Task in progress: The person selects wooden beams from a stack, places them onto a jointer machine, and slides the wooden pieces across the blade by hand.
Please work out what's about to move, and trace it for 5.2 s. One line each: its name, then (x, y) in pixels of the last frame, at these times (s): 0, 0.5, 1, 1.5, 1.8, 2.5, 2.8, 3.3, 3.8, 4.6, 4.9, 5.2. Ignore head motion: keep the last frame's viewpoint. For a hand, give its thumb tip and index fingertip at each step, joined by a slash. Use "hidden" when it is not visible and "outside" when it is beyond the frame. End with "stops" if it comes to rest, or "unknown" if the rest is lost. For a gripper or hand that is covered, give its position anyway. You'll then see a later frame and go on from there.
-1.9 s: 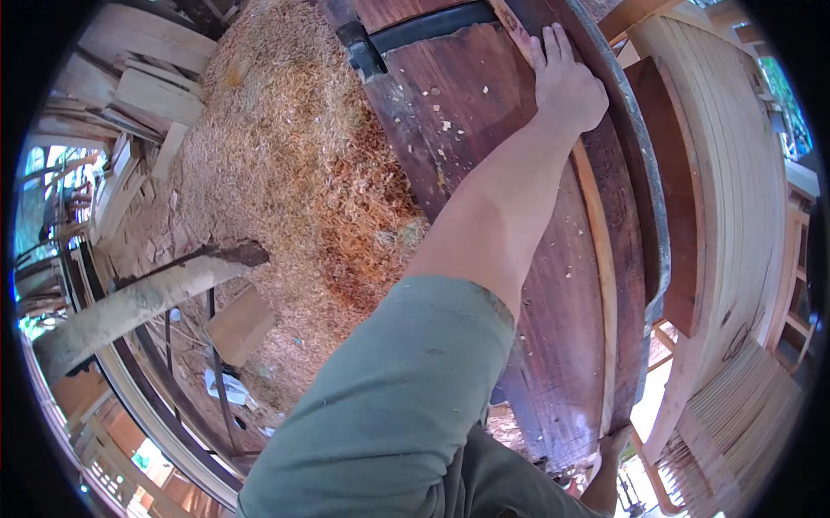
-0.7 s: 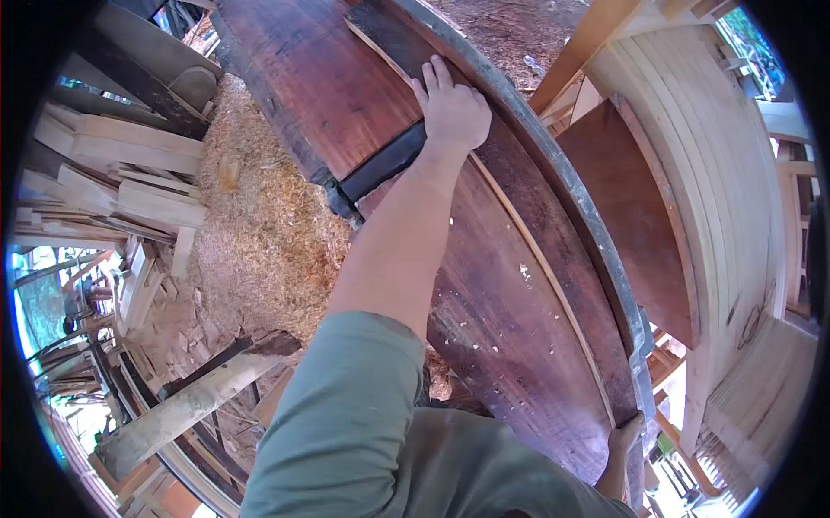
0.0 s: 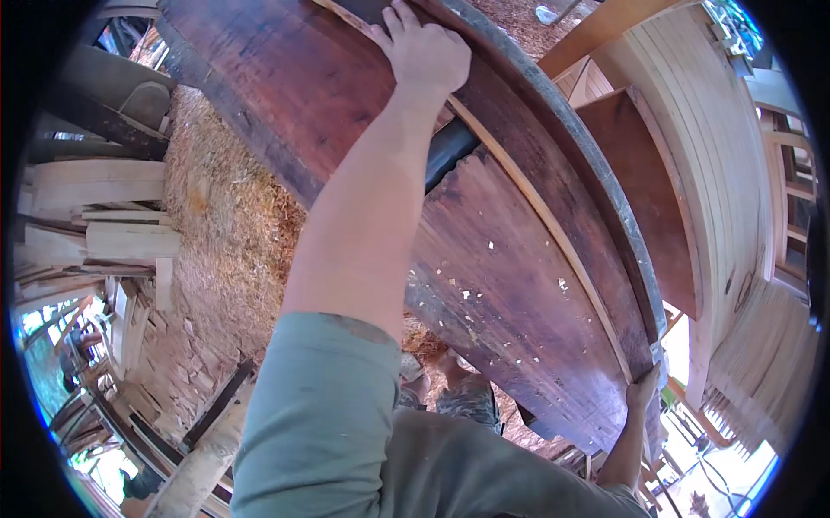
long dark wooden beam: (512, 140) (483, 107) (464, 135) (438, 58) (402, 32) (354, 1) outside (409, 23) (461, 78) (371, 27) (376, 11) (411, 32)
left hand: (450, 32)/(421, 29) outside outside outside outside outside outside outside outside outside outside outside/(354, 6)
right hand: (638, 381)/(660, 360) (630, 364)/(668, 350) (598, 330)/(631, 302) (569, 239)/(566, 212) (526, 185)/(525, 154) (423, 69)/(417, 38) (416, 65)/(412, 32) (479, 78)/(479, 48) (589, 281)/(590, 254) (429, 72)/(423, 43) stops

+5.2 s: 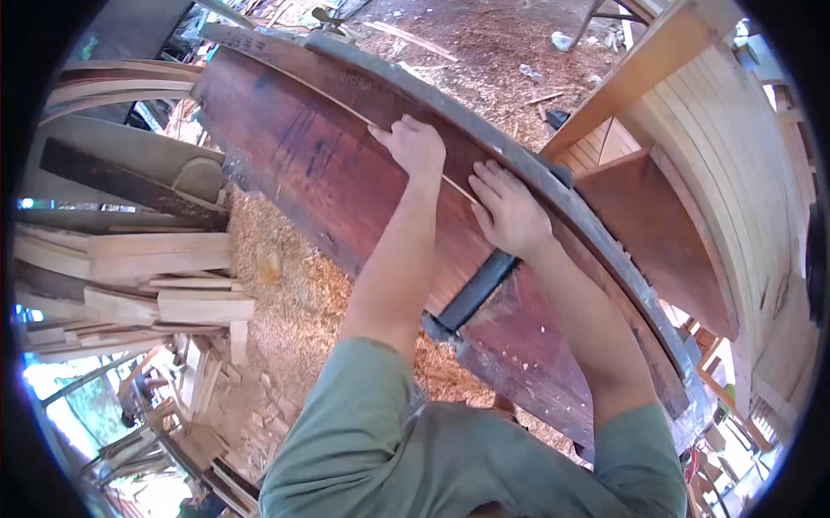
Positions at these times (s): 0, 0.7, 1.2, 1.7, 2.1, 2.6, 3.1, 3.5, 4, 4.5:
long dark wooden beam: (460, 162) (489, 188) (433, 143) (431, 134) (487, 188) (495, 197) (452, 164) (403, 124) (350, 125) (264, 238)
left hand: (409, 118)/(402, 126) (382, 100)/(375, 103) (308, 59)/(299, 62) (347, 82)/(336, 81) (413, 120)/(393, 116) (402, 115)/(393, 118) (331, 76)/(325, 79) (291, 49)/(291, 53) (283, 289)/(284, 288) (344, 437)/(343, 439)
right hand: (482, 207)/(476, 179) (592, 314)/(590, 293) (490, 210)/(481, 185) (456, 182)/(450, 161) (484, 210)/(479, 181) (607, 330)/(607, 312) (541, 257)/(536, 238) (453, 179)/(445, 160) (433, 189)/(434, 156) (359, 333)/(379, 288)

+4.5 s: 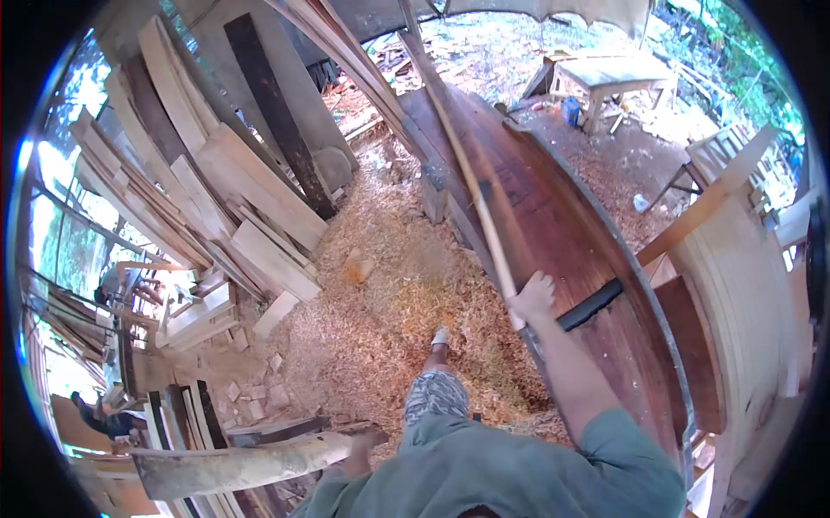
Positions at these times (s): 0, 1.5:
long dark wooden beam: (488, 214) (530, 443)
left hand: (380, 424)/(371, 429) (426, 486)/(421, 481)
right hand: (512, 302)/(540, 277) outside

